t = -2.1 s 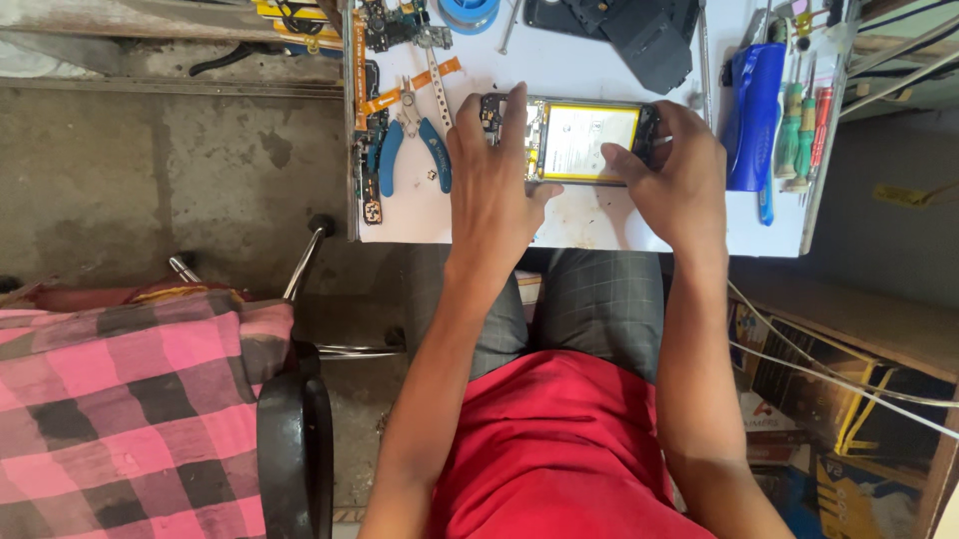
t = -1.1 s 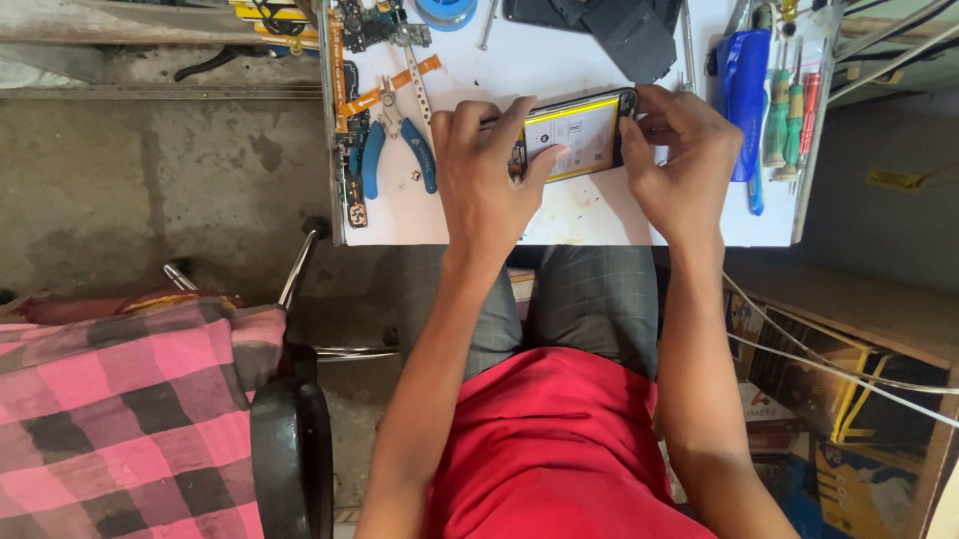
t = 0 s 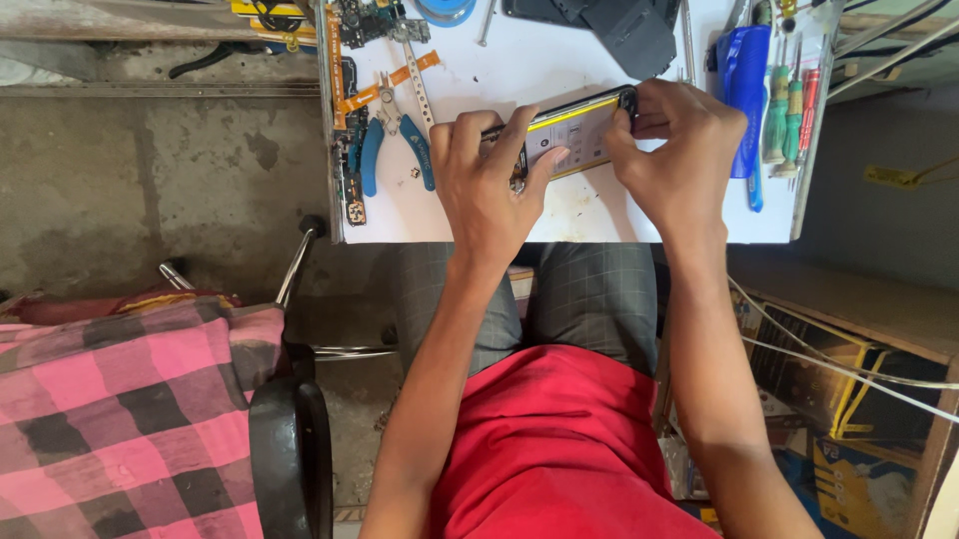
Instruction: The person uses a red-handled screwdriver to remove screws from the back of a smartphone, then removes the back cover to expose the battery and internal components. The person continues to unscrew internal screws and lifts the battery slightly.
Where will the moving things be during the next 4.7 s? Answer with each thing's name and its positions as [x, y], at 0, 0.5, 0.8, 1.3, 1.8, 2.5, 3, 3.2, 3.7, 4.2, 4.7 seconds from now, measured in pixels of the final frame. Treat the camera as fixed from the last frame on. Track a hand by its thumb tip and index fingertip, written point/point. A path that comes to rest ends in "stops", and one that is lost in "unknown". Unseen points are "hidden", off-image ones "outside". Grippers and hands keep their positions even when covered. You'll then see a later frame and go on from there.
left hand: [562, 154]/[533, 107] [562, 154]/[533, 107] [563, 151]/[534, 105] [562, 149]/[531, 105] [562, 148]/[531, 105] [559, 147]/[529, 101] [556, 145]/[520, 101] [554, 145]/[520, 100] [552, 145]/[519, 100] [555, 150]/[522, 106] [590, 177]/[570, 101]
right hand: [621, 111]/[633, 89] [613, 117]/[631, 73] [616, 115]/[628, 76] [616, 107]/[623, 74] [617, 102]/[628, 77] [607, 106]/[617, 80] [609, 97]/[616, 69] [619, 95]/[617, 72] [620, 100]/[620, 71] [612, 104]/[624, 79] [594, 107]/[616, 65]

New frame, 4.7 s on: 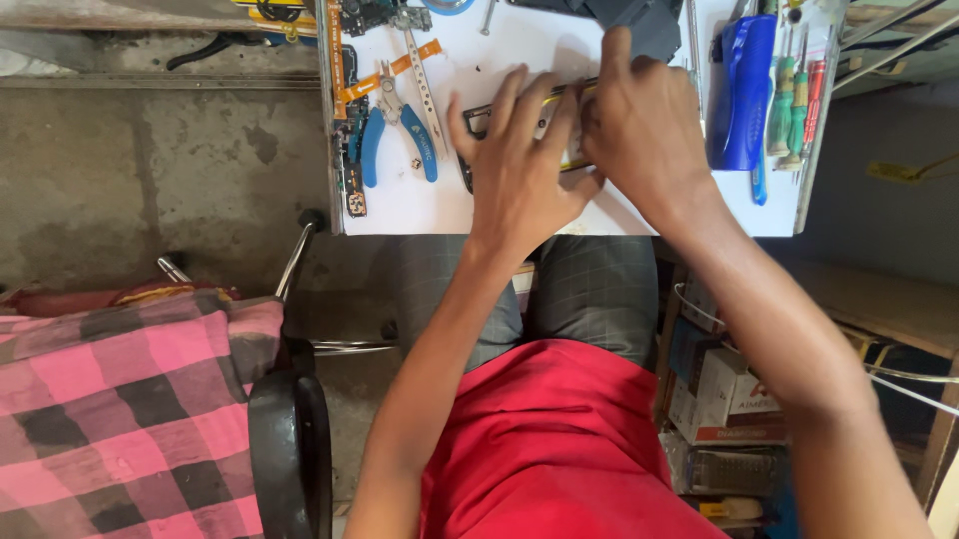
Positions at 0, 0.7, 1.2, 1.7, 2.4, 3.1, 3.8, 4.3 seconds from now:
red-handled screwdriver: [680, 174] [680, 174] [680, 174] [680, 174] [680, 174] [680, 174] [688, 130] [670, 139]
right hand: [597, 99]/[619, 56] [604, 99]/[609, 65] [615, 94]/[625, 74] [664, 112]/[655, 100] [682, 144]/[673, 143] [676, 156]/[682, 142] [665, 136]/[685, 127] [662, 128]/[687, 127]

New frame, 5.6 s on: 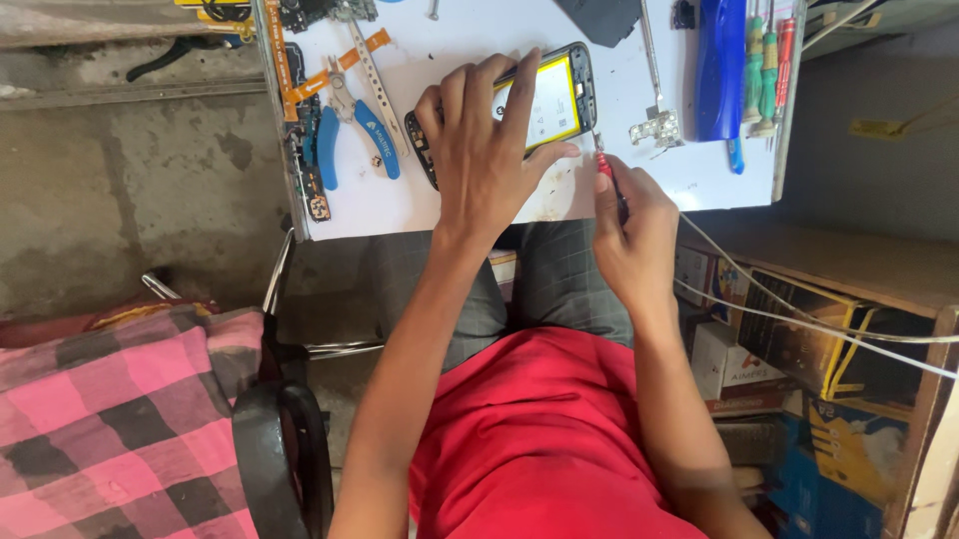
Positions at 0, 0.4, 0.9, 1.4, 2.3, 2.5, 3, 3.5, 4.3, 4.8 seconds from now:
opened smartphone with yellow-edged battery: [502, 115] [497, 115] [496, 114] [496, 116] [496, 120] [500, 122] [529, 165] [526, 168] stops
red-handled screwdriver: [610, 180] [600, 179] [598, 180] [597, 179] [571, 167] [574, 164] [618, 168] [629, 167] [601, 170] [601, 168]
left hand: [574, 150]/[529, 52] [569, 150]/[524, 54] [567, 150]/[523, 55] [566, 150]/[522, 56] [531, 118]/[498, 79] [527, 120]/[497, 80] [541, 149]/[530, 107] [538, 152]/[532, 109] [531, 145]/[525, 104] [529, 145]/[523, 104]
right hand: [602, 175]/[603, 154] [591, 172]/[592, 150] [588, 174]/[589, 156] [586, 175]/[587, 154] [570, 156]/[547, 154] [571, 154]/[549, 151] [597, 165]/[597, 156] [599, 165]/[607, 144] [581, 164]/[587, 153] [581, 160]/[584, 149]

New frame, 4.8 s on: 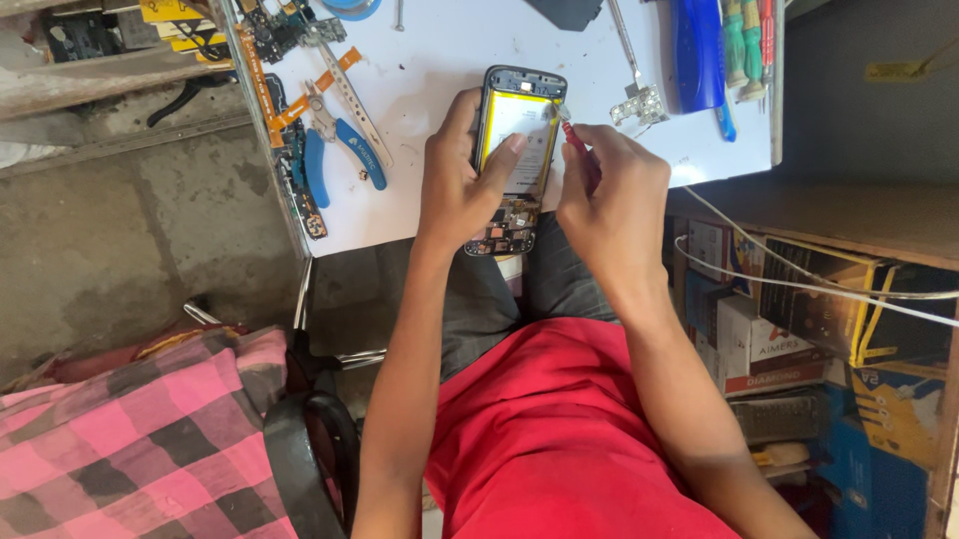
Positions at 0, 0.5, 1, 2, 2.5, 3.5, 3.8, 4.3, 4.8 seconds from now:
opened smartphone with yellow-edged battery: [514, 160] [509, 161] [507, 160] [491, 157] [493, 158] stops
red-handled screwdriver: [581, 154] [559, 155] [552, 154] [526, 141] [531, 139] [547, 112] [544, 120] [540, 133] [534, 130]
left hand: [519, 138]/[508, 98] [513, 134]/[504, 97] [510, 128]/[488, 70] [495, 89]/[507, 68] [486, 90]/[503, 77] [489, 87]/[513, 57] [492, 103]/[512, 70] [506, 87]/[513, 65] [497, 83]/[507, 62]
right hand: [572, 146]/[573, 134] [554, 148]/[558, 135] [547, 152]/[551, 128] [523, 147]/[530, 125] [533, 147]/[533, 121] [560, 123]/[555, 118] [564, 124]/[558, 114] [541, 142]/[547, 128] [531, 142]/[535, 122]

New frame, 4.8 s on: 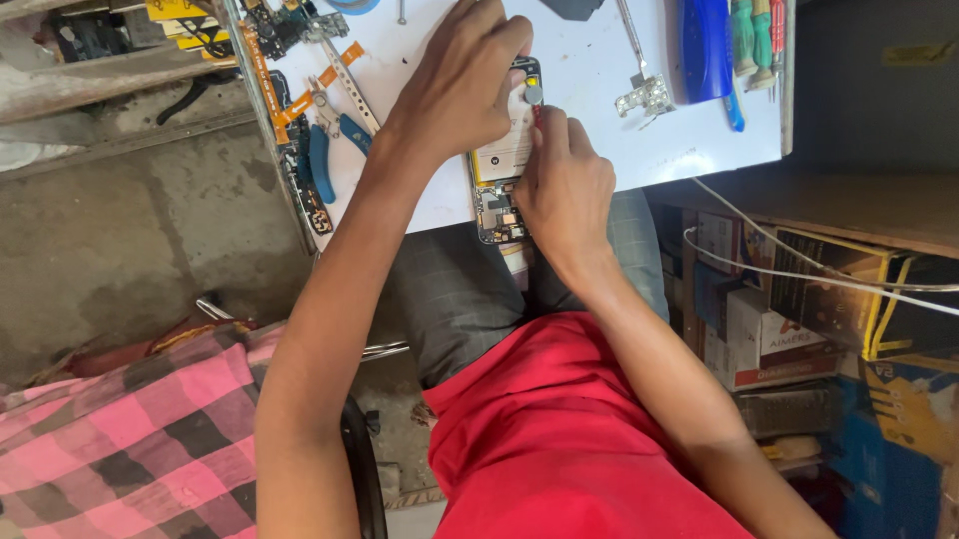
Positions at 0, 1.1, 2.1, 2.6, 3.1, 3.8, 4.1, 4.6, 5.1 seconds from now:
opened smartphone with yellow-edged battery: [506, 151] [511, 153] [509, 155] [500, 158] [487, 162] stops
red-handled screwdriver: [539, 123] [545, 116] [545, 127] [532, 125] [521, 118] stops
left hand: [502, 76]/[512, 54] [494, 82]/[509, 58] [504, 87]/[508, 59] [496, 92]/[494, 71] [480, 100]/[494, 83] [476, 97]/[486, 83] [480, 101]/[492, 82] [483, 94]/[490, 80] [477, 95]/[482, 77]
right hand: [536, 135]/[541, 114] [552, 123]/[545, 108] [541, 129]/[547, 117] [527, 132]/[539, 110] [517, 137]/[530, 112] [522, 125]/[525, 107] [527, 131]/[526, 122] [527, 119]/[525, 111] [524, 122]/[526, 112]

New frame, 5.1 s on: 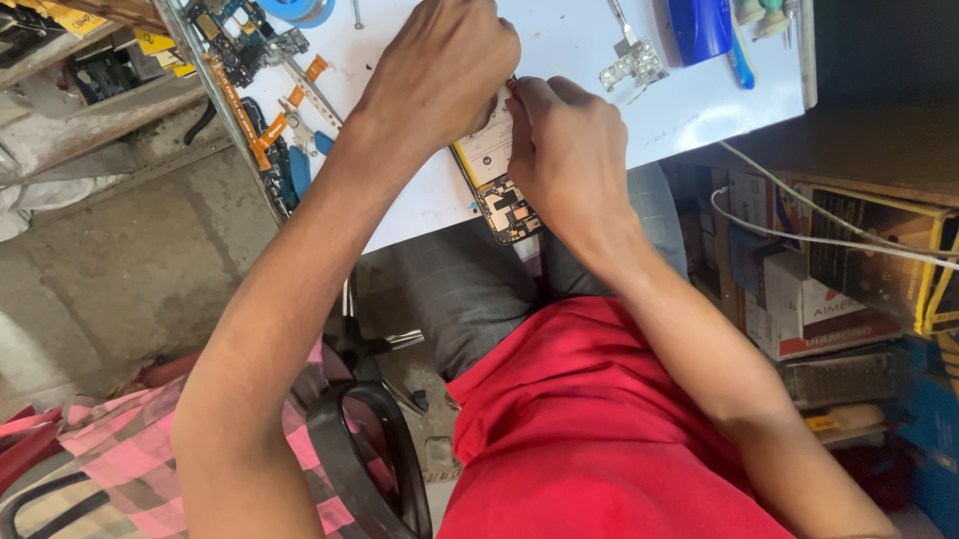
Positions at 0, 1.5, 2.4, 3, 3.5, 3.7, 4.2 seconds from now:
opened smartphone with yellow-edged battery: [490, 151] [494, 153] [490, 153] [498, 146] [517, 149] stops
red-handled screwdriver: [514, 91] [516, 93] [513, 100] [528, 109] [571, 139] stops
left hand: [468, 78]/[470, 59] [476, 79]/[477, 39] [469, 81]/[476, 39] [499, 117]/[450, 57] [517, 117]/[484, 82] [523, 123]/[495, 84] [520, 123]/[494, 86]
right hand: [516, 103]/[517, 92] [518, 119]/[520, 86] [515, 118]/[517, 82] [530, 114]/[531, 85] [560, 123]/[566, 100] [565, 127]/[578, 105] [562, 127]/[576, 104]

